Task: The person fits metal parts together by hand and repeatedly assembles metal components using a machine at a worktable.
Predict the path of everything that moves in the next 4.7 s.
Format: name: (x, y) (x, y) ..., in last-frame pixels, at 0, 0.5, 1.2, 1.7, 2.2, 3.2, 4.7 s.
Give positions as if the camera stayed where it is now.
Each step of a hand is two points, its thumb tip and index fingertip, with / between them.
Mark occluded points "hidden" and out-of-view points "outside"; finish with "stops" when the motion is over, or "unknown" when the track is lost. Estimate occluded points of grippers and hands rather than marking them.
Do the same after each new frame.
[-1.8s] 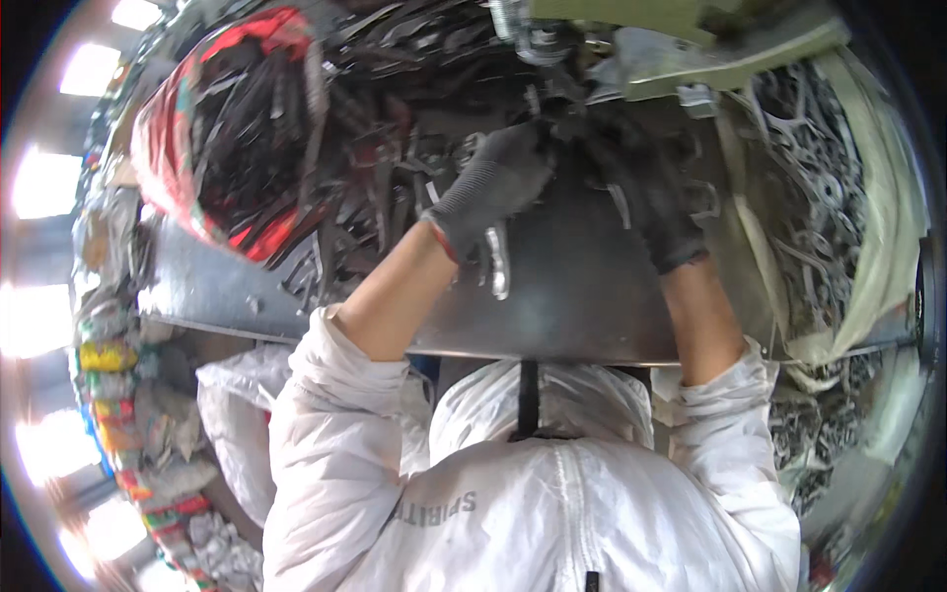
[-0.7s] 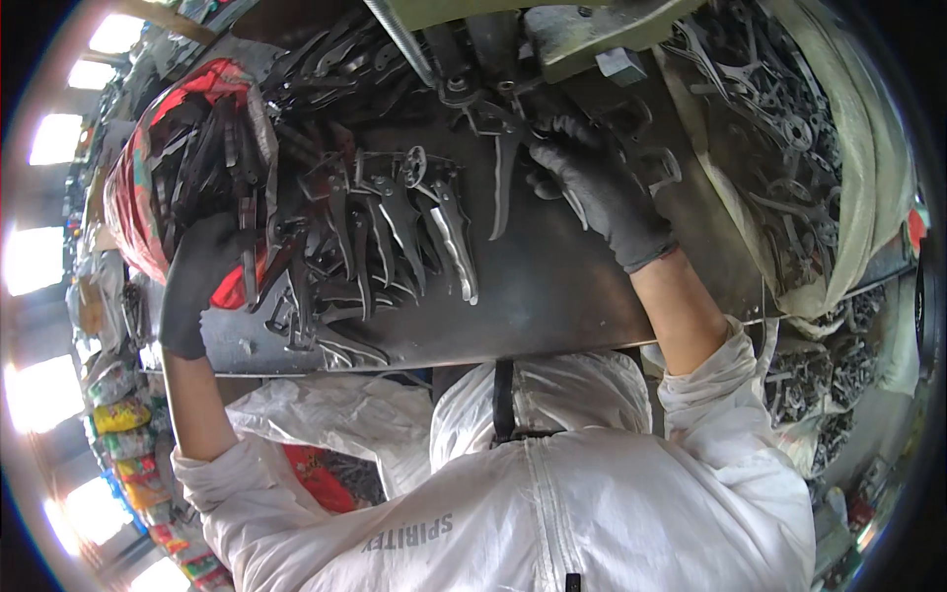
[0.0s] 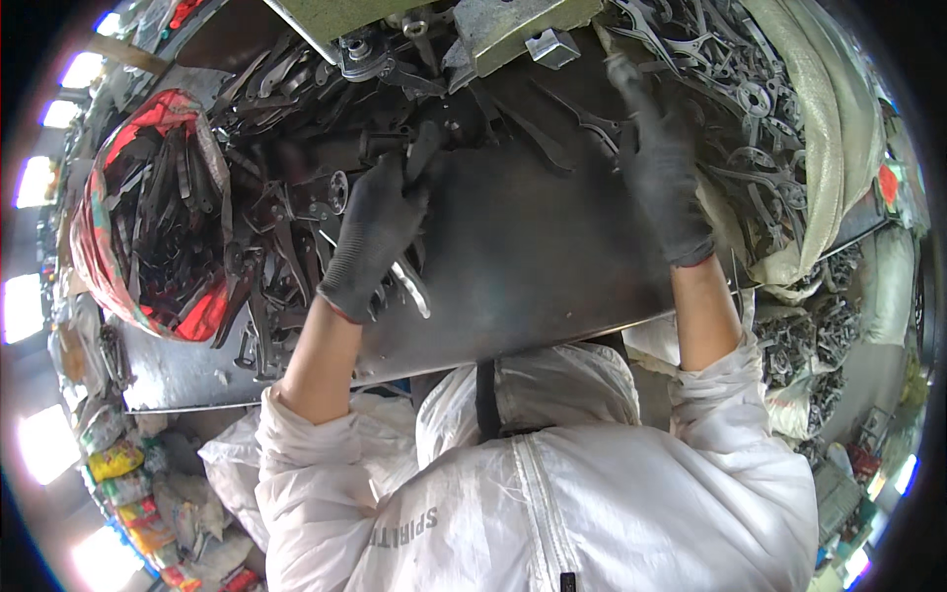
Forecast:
dark steel plier handle: (420, 155) (420, 145) (402, 171) (457, 177) (436, 255) (436, 255) hidden
steel clamp body with C-shaped jaws: (599, 126) (489, 136) (469, 160) (497, 163) hidden hidden hidden
dark steel plier handle: hidden hidden hidden (265, 161) (432, 158) (415, 134) hidden
steel clamp body with C-shaped jaws: hidden (613, 138) (613, 138) (613, 138) (583, 138) (486, 130) hidden
left hand: (427, 189)/(410, 166) (419, 132)/(423, 133) (206, 276)/(196, 255) (274, 198)/(262, 182) (428, 179)/(418, 159) (426, 122)/(433, 125) (454, 175)/(455, 138)
right hand: (629, 119)/(622, 85) (471, 117)/(464, 106) (467, 122)/(466, 122) (485, 134)/(475, 138) (572, 112)/(572, 112) (489, 130)/(481, 98) (477, 146)/(479, 106)

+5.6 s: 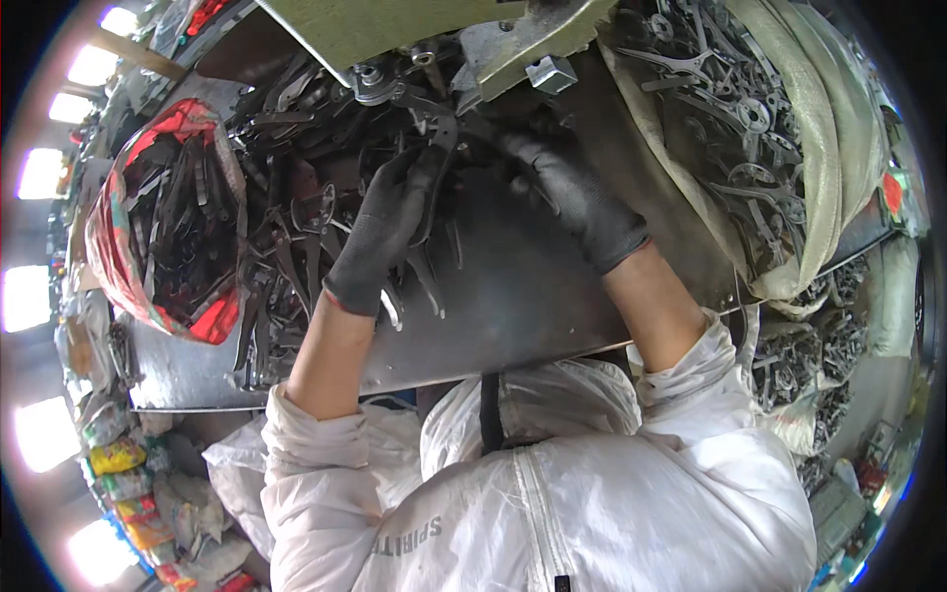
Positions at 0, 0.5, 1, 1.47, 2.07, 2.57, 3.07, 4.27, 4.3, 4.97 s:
dark steel plier handle: (435, 170) (435, 144) (443, 183) (471, 199) hidden hidden hidden hidden hidden hidden
steel clamp body with C-shaped jaws: (511, 155) (473, 171) (493, 172) (507, 181) (415, 174) hidden hidden hidden hidden hidden
dark steel plier handle: hidden hidden hidden (232, 265) (510, 160) (440, 154) (443, 183) (405, 211) (405, 214) hidden
steel clamp body with C-shaped jaws: hidden hidden hidden hidden (577, 117) (523, 143) (506, 163) (452, 189) (449, 197) hidden
dark steel plier handle: hidden hidden hidden hidden hidden hidden hidden (297, 142) (333, 151) (430, 183)
left hand: (437, 150)/(450, 157) (444, 163)/(449, 160) (214, 280)/(210, 272) (215, 257)/(228, 247) (492, 203)/(510, 198) (439, 162)/(448, 161) (386, 148)/(380, 140) (313, 190)/(310, 172) (333, 194)/(333, 179) (427, 198)/(433, 197)
right hand: (502, 130)/(490, 122) (467, 143)/(460, 143) (484, 149)/(479, 140) (492, 164)/(489, 161) (565, 91)/(551, 76) (503, 122)/(492, 108) (493, 148)/(481, 141) (479, 165)/(472, 133) (499, 144)/(492, 111) (707, 135)/(728, 114)

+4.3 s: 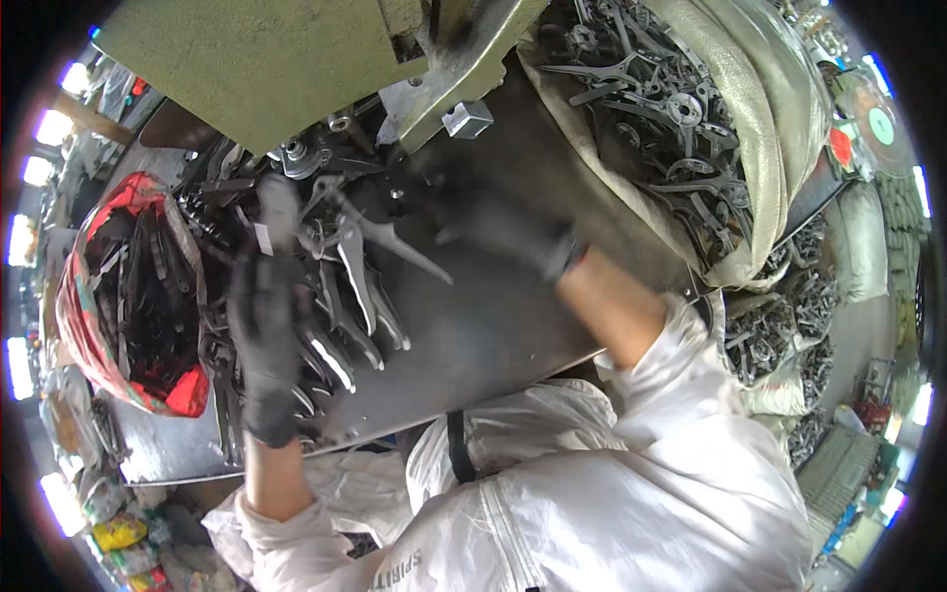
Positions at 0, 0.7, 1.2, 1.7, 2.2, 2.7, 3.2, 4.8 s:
dark steel plier handle: (278, 215) (377, 230) (372, 223) (382, 207) (360, 226) (423, 229) (419, 237) hidden
steel clamp body with C-shaped jaws: hidden (638, 91) (507, 160) (435, 216) (431, 213) (443, 195) (438, 190) hidden
dark steel plier handle: hidden hidden hidden hidden hidden (194, 177) (309, 243) (358, 199)
left hand: (283, 258)/(282, 242) (376, 248)/(382, 244) (369, 239)/(380, 232) (381, 218)/(386, 211) (222, 180)/(211, 162) (196, 176)/(191, 170) (302, 255)/(312, 248) (386, 203)/(388, 178)
right hand: (438, 185)/(428, 152) (646, 140)/(665, 115) (502, 135)/(485, 129) (418, 204)/(403, 179) (423, 201)/(411, 183) (434, 203)/(425, 187) (433, 211)/(424, 191) (409, 187)/(402, 182)

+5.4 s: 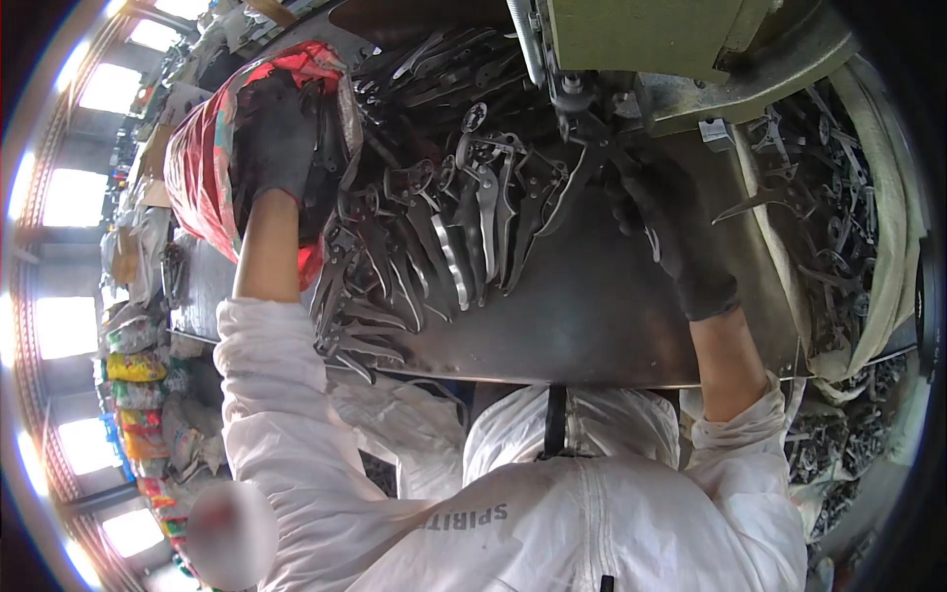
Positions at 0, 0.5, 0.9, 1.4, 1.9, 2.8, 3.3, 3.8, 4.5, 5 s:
dark steel plier handle: (571, 189) (592, 214) (568, 244) (568, 244) (568, 244) hidden hidden hidden hidden hidden
steel clamp body with C-shaped jaws: (636, 195) (631, 207) (588, 207) (588, 207) (588, 207) hidden hidden hidden hidden hidden
dark steel plier handle: hidden hidden hidden (426, 126) (639, 216) (551, 170) (574, 173) (575, 193) (595, 219) (530, 253)
steel clamp body with C-shaped jaws: hidden hidden hidden (804, 183) (689, 180) (674, 189) (633, 191) (634, 196) (639, 217) (551, 227)
left hand: (309, 100)/(293, 94) (313, 97)/(298, 93) (303, 123)/(315, 98) (408, 170)/(415, 156) (647, 287)/(652, 253) (559, 184)/(557, 193) (589, 164)/(600, 161) (363, 110)/(353, 108) (312, 134)/(299, 118) (324, 123)/(321, 97)
right hand: (629, 174)/(618, 163) (623, 192)/(613, 184) (653, 207)/(650, 177) (782, 221)/(791, 198) (672, 235)/(689, 178) (671, 165)/(661, 147) (619, 169)/(610, 156) (628, 177)/(618, 166) (629, 195)/(617, 179) (707, 140)/(692, 113)

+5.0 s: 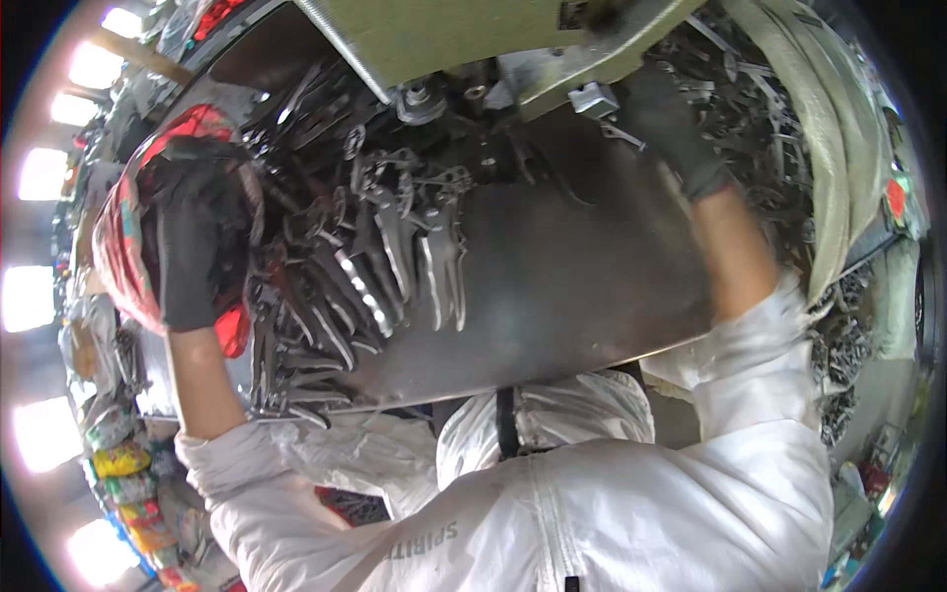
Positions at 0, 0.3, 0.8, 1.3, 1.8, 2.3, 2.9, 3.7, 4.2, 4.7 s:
dark steel plier handle: (207, 151) (283, 167) (524, 226) (459, 222) (473, 196) (480, 191) (484, 201) (492, 209) (508, 196) (471, 320)
steel clamp body with C-shaped jaws: hidden hidden (572, 143) (570, 164) (548, 155) (539, 160) (528, 168) (533, 179) (546, 185) (398, 207)
dark steel plier handle: hidden hidden hidden hidden hidden hidden (448, 238) (451, 248) (436, 226) (460, 217)
left hand: (223, 185)/(216, 160) (289, 194)/(292, 166) (527, 257)/(529, 231) (468, 208)/(468, 199) (474, 177)/(493, 187) (486, 170)/(497, 169) (499, 267)/(500, 281) (452, 243)/(460, 234) (434, 225)/(447, 219) (473, 214)/(472, 214)
right hand: (603, 110)/(583, 86) (640, 92)/(614, 75) (567, 152)/(564, 127) (554, 137)/(543, 119) (544, 146)/(528, 125) (530, 157)/(517, 145) (521, 175)/(511, 159) (524, 180)/(515, 167) (525, 185)/(509, 170) (714, 99)/(709, 84)

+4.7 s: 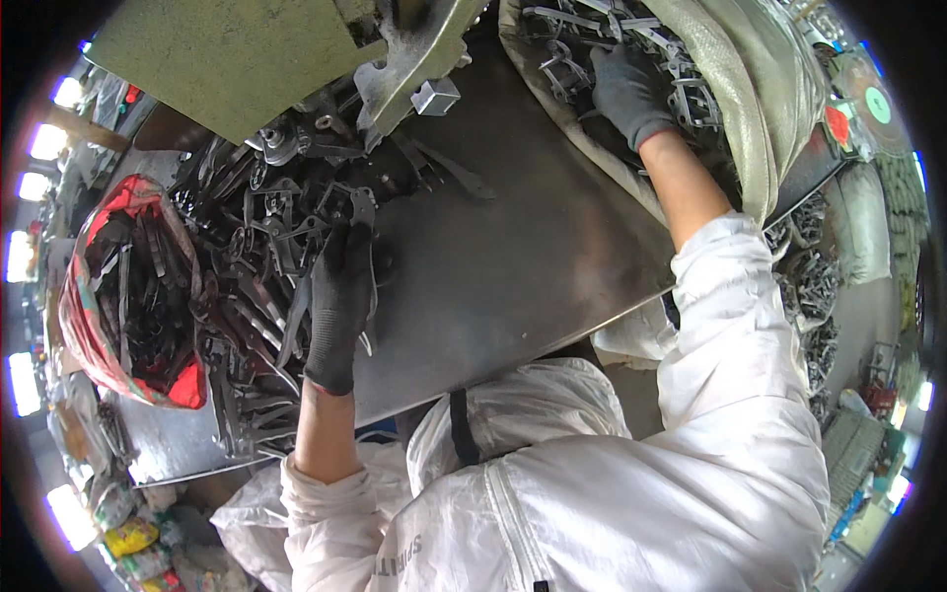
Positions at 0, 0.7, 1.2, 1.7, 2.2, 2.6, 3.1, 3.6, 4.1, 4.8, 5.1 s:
dark steel plier handle: (296, 311) (296, 311) (296, 311) (351, 314) (364, 305) (326, 418) (251, 461) (257, 444) (260, 433) (257, 420) (290, 412)
steel clamp body with C-shaped jaws: (303, 240) hidden hidden (343, 254) (361, 251) (306, 381) (229, 459) (224, 432) (213, 418) (221, 386) (253, 382)
dark steel plier handle: (363, 237) (369, 189) (379, 215) (372, 221) (399, 213) (374, 246) (347, 284) (336, 290) (319, 295) (308, 304) (305, 306)
steel clamp body with C-shaped jaws: (577, 67) (422, 175) (429, 190) (421, 196) (435, 204) (377, 240) (315, 219) (303, 215) (277, 234) (272, 227) (275, 226)
left hand: (372, 231)/(376, 231) (358, 184)/(371, 175) (367, 222)/(351, 201) (385, 316)/(300, 297) (391, 329)/(304, 305) (356, 428)/(311, 420) (258, 455)/(252, 452) (232, 444)/(237, 441) (215, 422)/(211, 410) (212, 399)/(207, 382) (240, 399)/(237, 382)
right hand: (606, 63)/(599, 49) (395, 168)/(383, 156) (400, 175)/(395, 167) (392, 181)/(387, 184) (413, 192)/(403, 185) (405, 254)/(380, 240) (335, 238)/(330, 216) (309, 240)/(306, 214) (287, 264)/(277, 239) (275, 244)/(267, 239) (279, 251)/(273, 240)

